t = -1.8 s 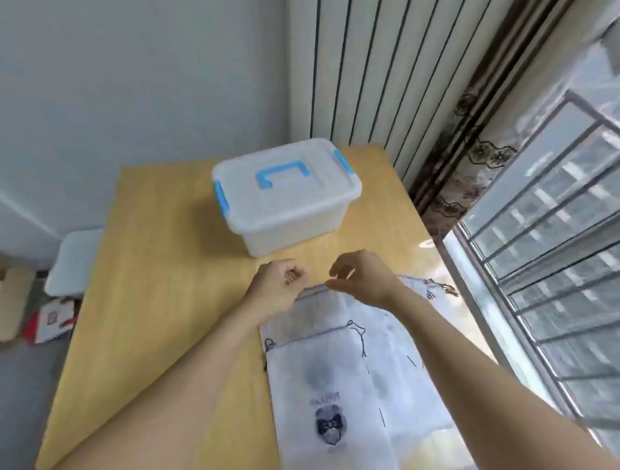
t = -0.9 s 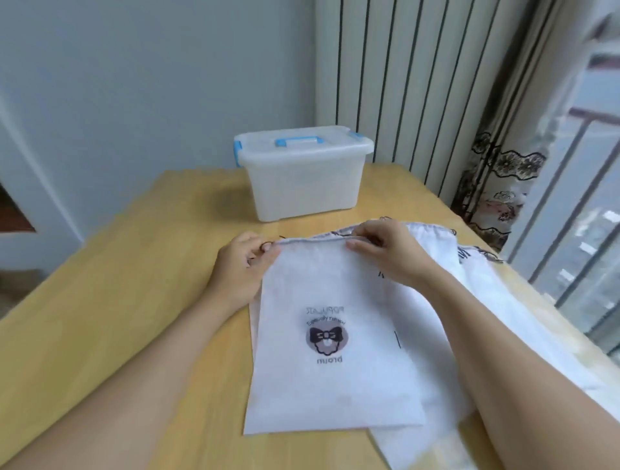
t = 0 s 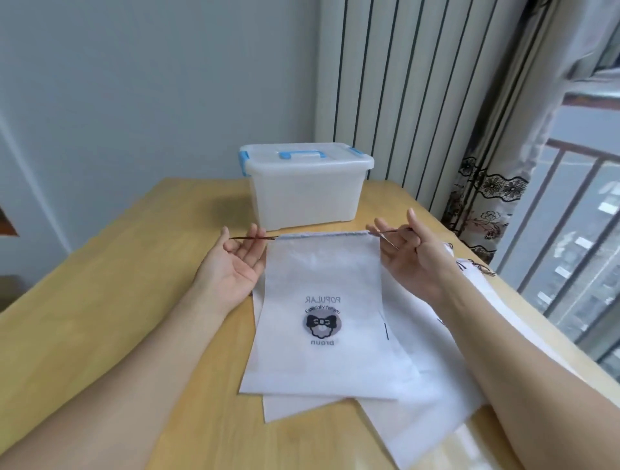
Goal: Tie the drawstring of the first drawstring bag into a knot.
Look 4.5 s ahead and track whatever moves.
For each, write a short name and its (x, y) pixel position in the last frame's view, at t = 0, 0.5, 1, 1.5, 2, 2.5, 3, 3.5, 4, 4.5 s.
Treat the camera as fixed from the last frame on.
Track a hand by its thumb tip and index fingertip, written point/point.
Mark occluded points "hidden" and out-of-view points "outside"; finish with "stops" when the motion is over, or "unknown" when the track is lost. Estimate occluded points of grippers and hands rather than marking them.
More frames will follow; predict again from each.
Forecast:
small white drawstring bag with bear print: (323, 318) (302, 299) (307, 303) (303, 305) (300, 309) (299, 313) (302, 343) (316, 344) (330, 329) (307, 358)
left hand: (228, 225)/(229, 247) (286, 205)/(291, 193) (318, 236)/(343, 244) (306, 232)/(329, 239) (297, 228)/(325, 231) (292, 216)/(318, 233) (297, 216)/(318, 236) (270, 205)/(287, 227) (310, 278)/(287, 272) (321, 255)/(325, 277)
right hand: (401, 211)/(406, 237) (370, 206)/(361, 231) (336, 237)/(333, 206) (344, 235)/(348, 253) (342, 234)/(335, 238) (316, 265)/(327, 275) (320, 266)/(310, 245) (364, 221)/(354, 209) (336, 287)/(349, 271) (325, 283)/(335, 287)

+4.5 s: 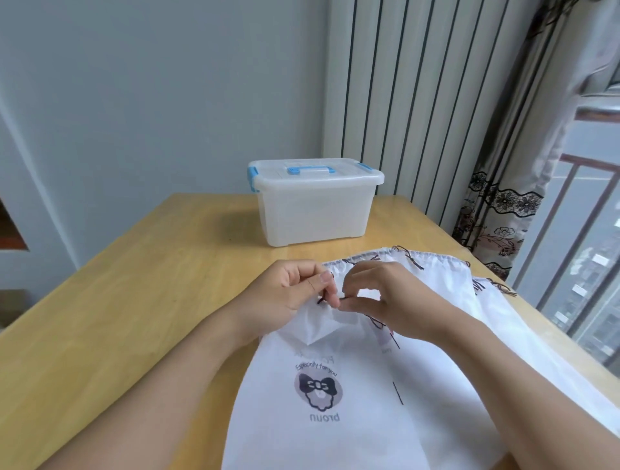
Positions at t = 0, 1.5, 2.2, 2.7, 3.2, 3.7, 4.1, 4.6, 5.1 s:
small white drawstring bag with bear print: (319, 391) (331, 390) (339, 391) (328, 389) (311, 384) (326, 389) (323, 385) (329, 398) (334, 398)
left hand: (332, 274)/(337, 298) (335, 278)/(337, 276) (322, 262)/(337, 280) (344, 274)/(352, 279) (329, 265)/(319, 256) (336, 272)/(337, 279) (321, 271)/(326, 271) (330, 276)/(340, 280) (333, 279)/(333, 298)
right hand: (336, 303)/(346, 307) (355, 252)/(348, 251) (336, 272)/(334, 272) (337, 283)/(340, 292) (332, 287)/(341, 292) (329, 279)/(341, 293) (352, 282)/(342, 275) (334, 284)/(340, 294) (334, 289)/(333, 294)

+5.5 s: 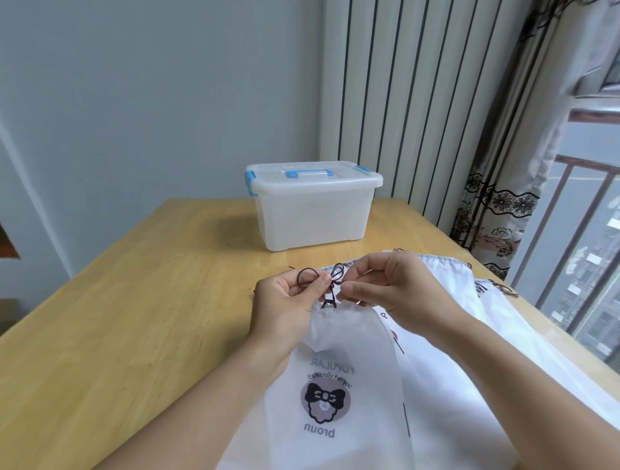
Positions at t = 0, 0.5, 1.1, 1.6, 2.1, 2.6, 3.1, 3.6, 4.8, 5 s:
small white drawstring bag with bear print: (325, 397) (342, 400) (307, 391) (304, 388) (305, 388) (303, 386) (284, 364) (291, 366) (291, 360) (296, 358)
left hand: (329, 277)/(325, 287) (340, 282)/(342, 274) (338, 284)/(343, 270) (335, 283)/(340, 281) (337, 286)/(344, 286) (329, 277)/(336, 279) (333, 279)/(339, 275) (340, 284)/(347, 277) (330, 288)/(337, 287) (335, 289)/(341, 285)
right hand: (345, 289)/(347, 289) (340, 304)/(362, 303) (340, 297)/(334, 299) (357, 283)/(355, 294) (347, 287)/(352, 291) (342, 289)/(333, 294) (332, 295)/(331, 288) (348, 285)/(340, 283) (347, 289)/(355, 299) (355, 268)/(350, 285)

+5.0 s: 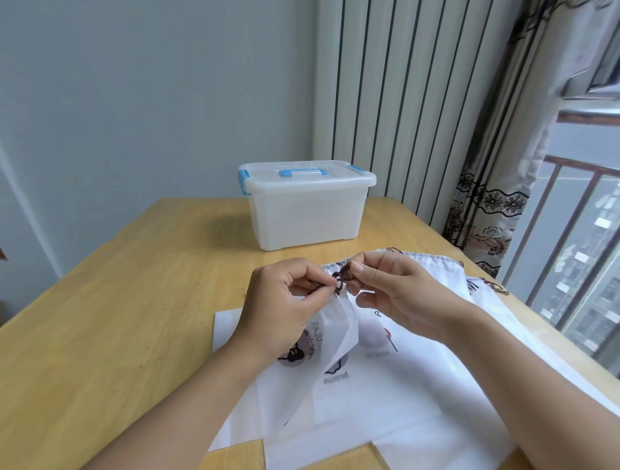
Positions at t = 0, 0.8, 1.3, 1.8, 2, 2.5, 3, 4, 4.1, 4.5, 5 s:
small white drawstring bag with bear print: (290, 357) (289, 362) (297, 375) (309, 358) (302, 357) (287, 367) (294, 374) (289, 378) (298, 374) (299, 357) (297, 361)
left hand: (329, 288)/(334, 284) (335, 285)/(341, 277) (339, 291)/(338, 281) (323, 281)/(327, 267) (327, 282)/(335, 266) (325, 264)/(330, 253) (329, 277)/(333, 270) (338, 269)/(341, 285) (338, 268)/(345, 281) (323, 272)/(327, 261) (332, 284)/(339, 267)
right hand: (349, 267)/(344, 283) (363, 279)/(330, 269) (340, 296)/(335, 294) (349, 263)/(344, 279) (349, 261)/(343, 276) (338, 269)/(341, 284) (334, 273)/(332, 287) (336, 269)/(336, 282) (336, 269)/(335, 283) (347, 261)/(343, 278) (337, 273)/(337, 289)

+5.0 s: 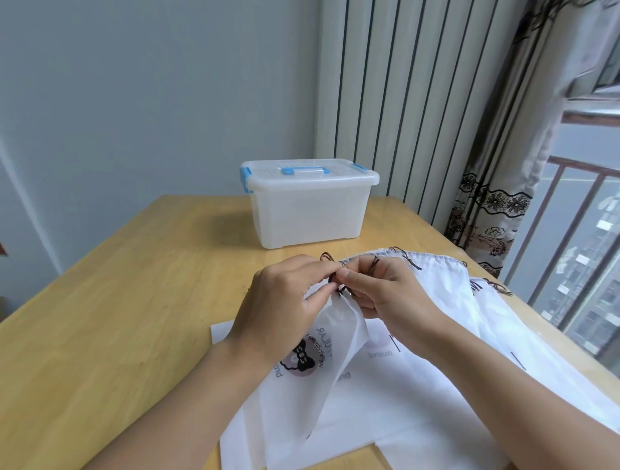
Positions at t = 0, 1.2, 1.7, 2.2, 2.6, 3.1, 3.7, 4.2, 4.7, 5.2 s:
small white drawstring bag with bear print: (298, 360) (287, 365) (300, 365) (305, 375) (300, 376) (286, 374) (290, 352) (287, 348) (278, 357) (183, 339)
left hand: (335, 283)/(342, 266) (335, 288)/(339, 276) (330, 272)/(348, 284) (334, 270)/(337, 286) (341, 275)/(332, 286) (332, 275)/(335, 265) (317, 261)/(318, 262) (318, 266)/(312, 265) (290, 304)/(291, 276) (215, 286)/(216, 224)
right hand: (339, 272)/(340, 288) (338, 276)/(340, 294) (342, 276)/(337, 268) (340, 275)/(340, 288) (339, 279)/(340, 294) (346, 277)/(369, 289) (348, 267)/(335, 275) (335, 299)/(345, 301) (342, 285)/(346, 277) (349, 304)/(368, 304)

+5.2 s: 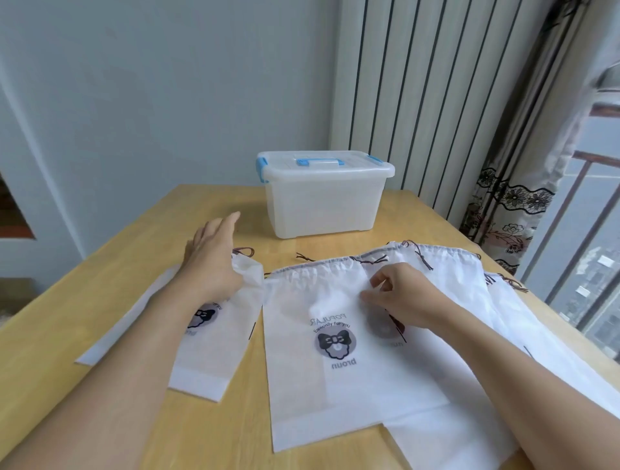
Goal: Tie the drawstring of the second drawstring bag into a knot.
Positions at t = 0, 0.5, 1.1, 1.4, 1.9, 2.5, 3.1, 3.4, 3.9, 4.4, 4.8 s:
white drawstring bag with bear print: (335, 344) (397, 269) (370, 330) (364, 345) (355, 347) (357, 338) (356, 341) (358, 344) stops
left hand: (231, 272)/(233, 212) (321, 231)/(319, 243) (295, 269)/(318, 250) (291, 236)/(310, 248) (252, 232)/(267, 234) (262, 217)/(267, 237) (348, 270)/(373, 271) (365, 251)/(364, 279) (369, 263)/(377, 287) (339, 245)/(358, 244) (328, 237)/(345, 232)
right hand: (361, 294)/(379, 295) (427, 231)/(401, 233) (377, 273)/(374, 258) (398, 237)/(373, 247) (426, 231)/(415, 237) (425, 211)/(435, 235) (342, 266)/(323, 260) (351, 254)/(335, 259) (360, 246)/(335, 255) (371, 242)/(372, 225) (357, 253)/(365, 247)

